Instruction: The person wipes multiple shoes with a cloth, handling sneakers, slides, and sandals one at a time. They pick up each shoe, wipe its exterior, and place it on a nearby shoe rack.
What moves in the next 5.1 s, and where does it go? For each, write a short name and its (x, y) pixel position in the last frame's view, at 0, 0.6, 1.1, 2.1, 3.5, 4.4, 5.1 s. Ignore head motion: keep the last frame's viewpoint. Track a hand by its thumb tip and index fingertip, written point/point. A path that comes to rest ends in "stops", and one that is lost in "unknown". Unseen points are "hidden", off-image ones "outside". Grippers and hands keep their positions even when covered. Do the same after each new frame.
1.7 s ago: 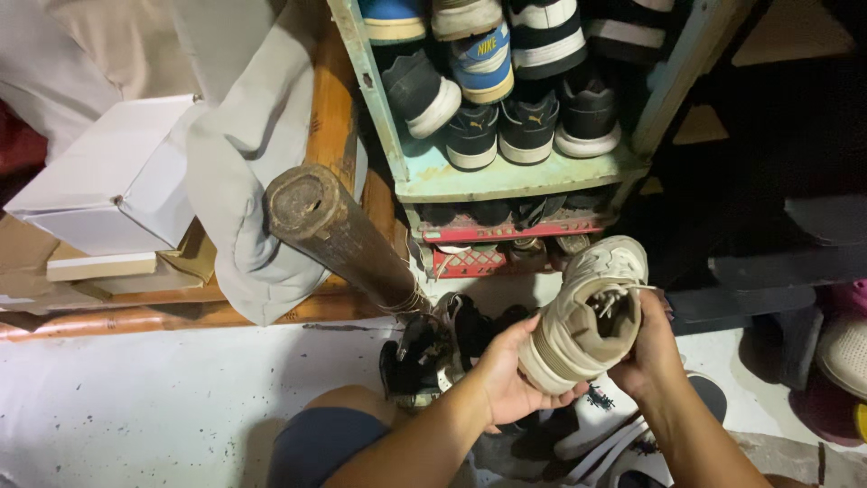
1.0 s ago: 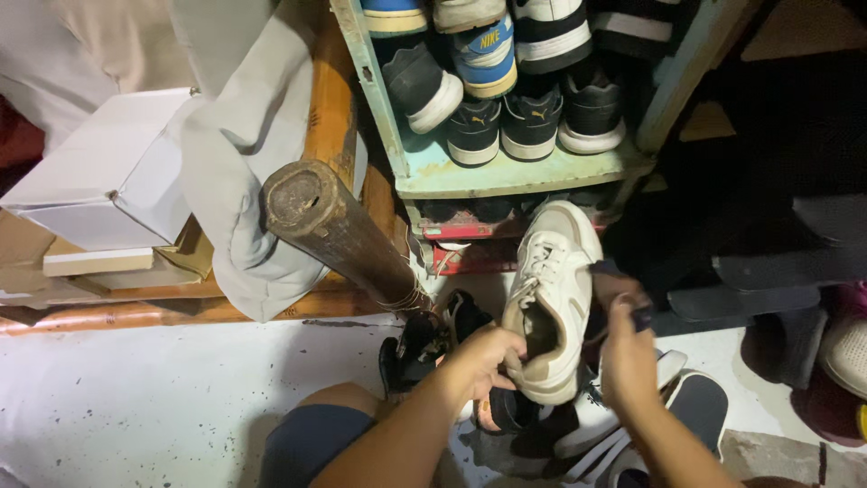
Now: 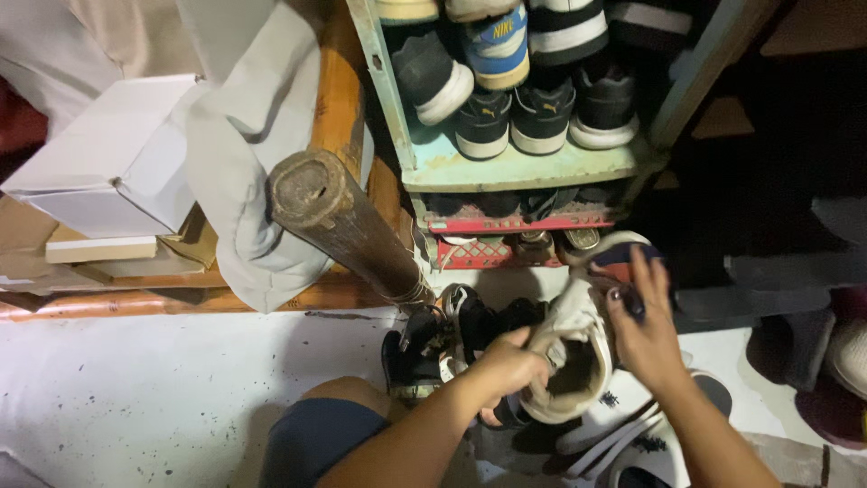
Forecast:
white and beige sneaker: (580, 332) (538, 284) (540, 279) (637, 72) outside outside outside
maroon and navy cloth: (623, 271) (575, 321) (576, 366) (665, 239) outside (640, 4) (811, 357)
left hand: (548, 372)/(557, 335) (530, 340)/(528, 331) (544, 345)/(542, 330) (650, 185)/(620, 143) (589, 26)/(559, 4) (604, 100)/(578, 54) (703, 369)/(693, 301)
right hand: (622, 298)/(646, 259) (597, 339)/(584, 322) (547, 403)/(581, 344) (606, 291)/(698, 189) (630, 34)/outside (641, 45)/outside (796, 384)/(829, 299)

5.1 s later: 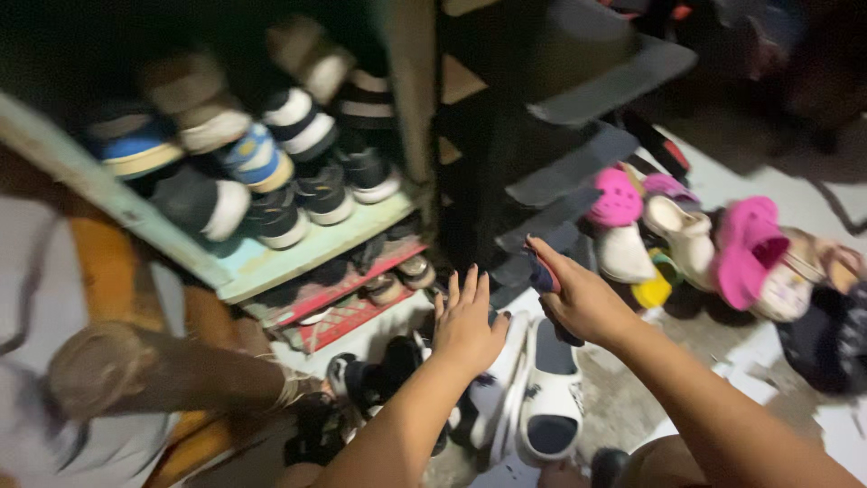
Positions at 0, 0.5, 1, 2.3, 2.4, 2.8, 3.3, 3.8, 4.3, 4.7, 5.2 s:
maroon and navy cloth: (545, 278) (642, 310) (586, 340) (645, 359) (640, 345) (600, 343) (482, 351) (491, 359) (427, 382) (471, 398) (487, 323)
white slide sandal with dark footbed: (551, 386) (551, 386) (551, 386) (608, 329) (601, 317) (507, 348) (421, 373) (442, 376) (462, 376) (417, 366) (432, 361)
left hand: (506, 318)/(481, 274) (603, 348)/(581, 305) (567, 356)/(546, 319) (594, 332)/(587, 321) (584, 319)/(574, 309) (502, 330)/(510, 328) (402, 356)/(409, 343) (422, 361)/(433, 353) (368, 343)/(413, 340) (374, 344)/(382, 335) (443, 384)/(448, 371)
right hand: (548, 298)/(534, 238) (640, 328)/(626, 271) (598, 354)/(589, 325) (636, 340)/(638, 340) (628, 325)/(628, 324) (600, 280)/(574, 277) (478, 380)/(492, 324) (483, 363)/(493, 346) (460, 446)/(438, 427) (492, 401)/(474, 385) (513, 364)/(476, 307)

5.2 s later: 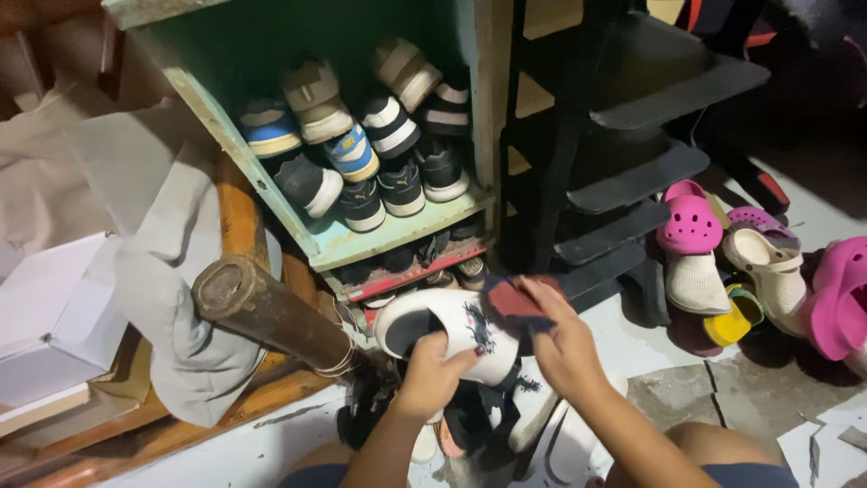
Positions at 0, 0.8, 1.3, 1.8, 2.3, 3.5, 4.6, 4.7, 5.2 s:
maroon and navy cloth: (519, 301) (555, 290) (477, 344) (563, 287) (490, 298) (475, 342) (503, 360) (505, 366) (515, 393)
white slide sandal with dark footbed: (467, 332) (462, 332) (449, 313) (452, 334) (446, 337) (462, 300) (465, 364) (462, 368) (483, 356)
left hand: (474, 354)/(480, 345) (449, 328)/(456, 318) (407, 316)/(429, 309) (410, 321)/(427, 313) (404, 319)/(422, 315) (416, 322)/(437, 311) (457, 338)/(459, 332) (455, 345)/(444, 332) (483, 405)/(446, 317)
right hand: (539, 343)/(509, 285) (547, 306)/(539, 279) (514, 398)/(470, 349) (557, 327)/(547, 279) (525, 361)/(498, 306) (502, 412)/(470, 349) (484, 373)/(476, 376) (493, 373)/(486, 373) (503, 363)/(496, 363)

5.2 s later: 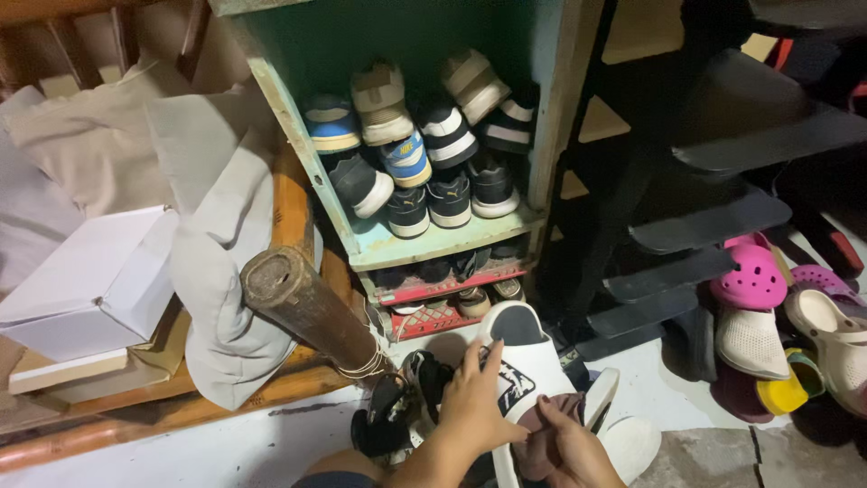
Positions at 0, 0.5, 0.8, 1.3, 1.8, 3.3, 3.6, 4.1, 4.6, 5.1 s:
maroon and navy cloth: (553, 431) (580, 427) (530, 346) (588, 333) (555, 332) (577, 383) (553, 376) (576, 381) (571, 374) (581, 321)
white slide sandal with dark footbed: (526, 386) (511, 371) (533, 414) (536, 401) (529, 396) (517, 371) (497, 362) (454, 332) (466, 320) (488, 260)
left hand: (524, 439)/(494, 340) (492, 408)/(496, 338) (505, 406)/(531, 371) (499, 412)/(527, 364) (501, 407)/(519, 348) (501, 386)/(460, 355) (508, 399)/(458, 354) (443, 354)/(396, 302) (439, 313)/(412, 260) (454, 225)/(414, 177)
right hand: (544, 397)/(535, 396) (595, 399)/(601, 425) (552, 396)/(542, 346) (606, 380)/(575, 324) (590, 389)/(566, 342) (550, 365)/(556, 365) (533, 365)/(535, 358) (588, 356)/(588, 350) (544, 349)/(544, 342) (548, 307)/(549, 288)

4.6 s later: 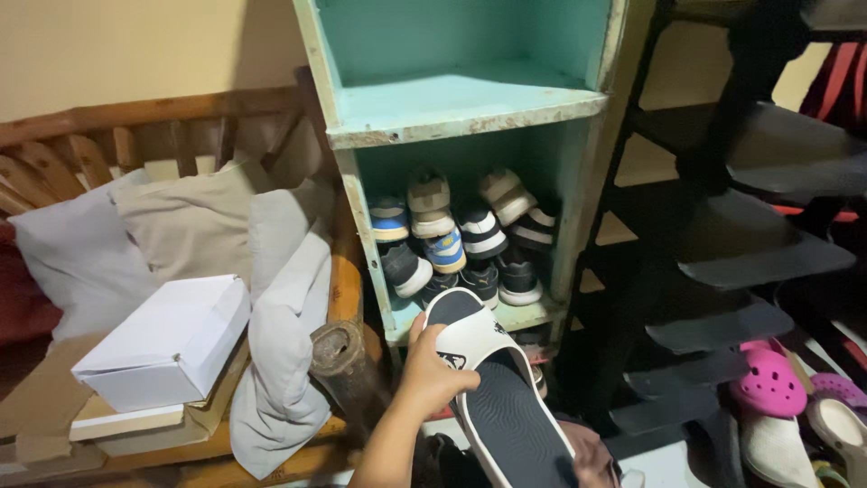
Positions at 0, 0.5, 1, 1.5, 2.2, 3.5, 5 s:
white and beige sneaker: (505, 195) (505, 195) hidden hidden hidden (506, 172) (559, 221)
maroon and navy cloth: (589, 454) (598, 397) (525, 261) (502, 227) (513, 216) (514, 219) (576, 323)
white slide sandal with dark footbed: (494, 386) (511, 323) (485, 181) (464, 165) (464, 157) (451, 146) (483, 154)
beige-heeled white sneaker: (429, 205) (429, 205) (421, 183) (424, 192) (426, 202) stops
left hand: (471, 378)/(447, 329) (489, 300)/(454, 258) (435, 203)/(427, 197) (431, 210)/(424, 214) (478, 217)/(476, 177) (470, 170)/(451, 178) (500, 217)/(496, 188)
right hand: (562, 426)/(562, 420) (567, 381)/(567, 364) (528, 227)/(524, 219) (502, 193)/(501, 197) (527, 176)/(537, 188) (520, 177)/(524, 186) (600, 285)/(607, 264)

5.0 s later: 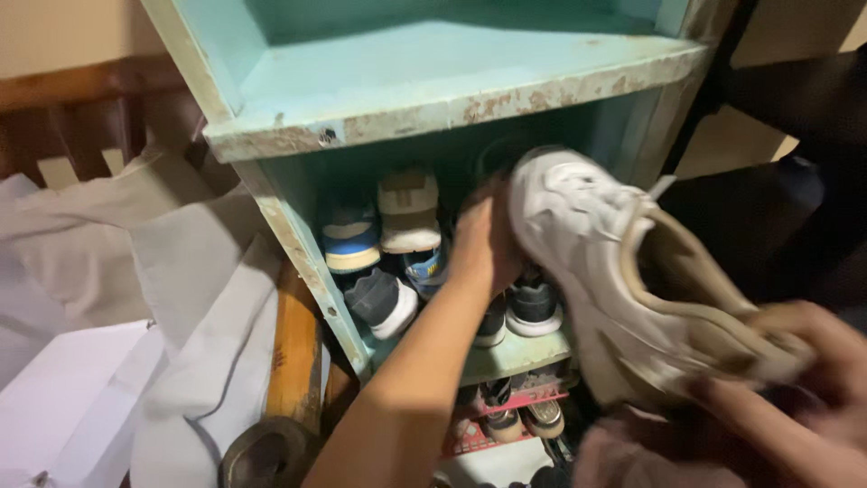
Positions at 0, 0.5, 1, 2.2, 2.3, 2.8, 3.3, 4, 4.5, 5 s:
white and beige sneaker: (637, 278) (485, 201) (450, 176) (462, 182) (460, 183) (469, 174) (463, 194) stops
maroon and navy cloth: (664, 454) (485, 326) (477, 291) (542, 280) (557, 285) (538, 332) (561, 380) outside outside outside
white slide sandal with dark footbed: (501, 163) (528, 179) (528, 179) (511, 174) (514, 179) (542, 201) (536, 186) stops
beige-heeled white sneaker: (409, 210) (403, 206) (390, 198) (400, 215) stops
left hand: (516, 236)/(511, 190) (415, 228)/(396, 231) (420, 225)/(406, 225) (475, 223)/(461, 205) (475, 212)/(460, 200) (488, 201)/(472, 177) (524, 315)/(496, 250) outside outside outside
right hand: (706, 389)/(717, 348) (500, 250)/(512, 222) (446, 218)/(465, 204) (514, 223)/(534, 171) (530, 232)/(541, 200) (530, 263)/(538, 210) (549, 338)/(565, 323) outside outside outside

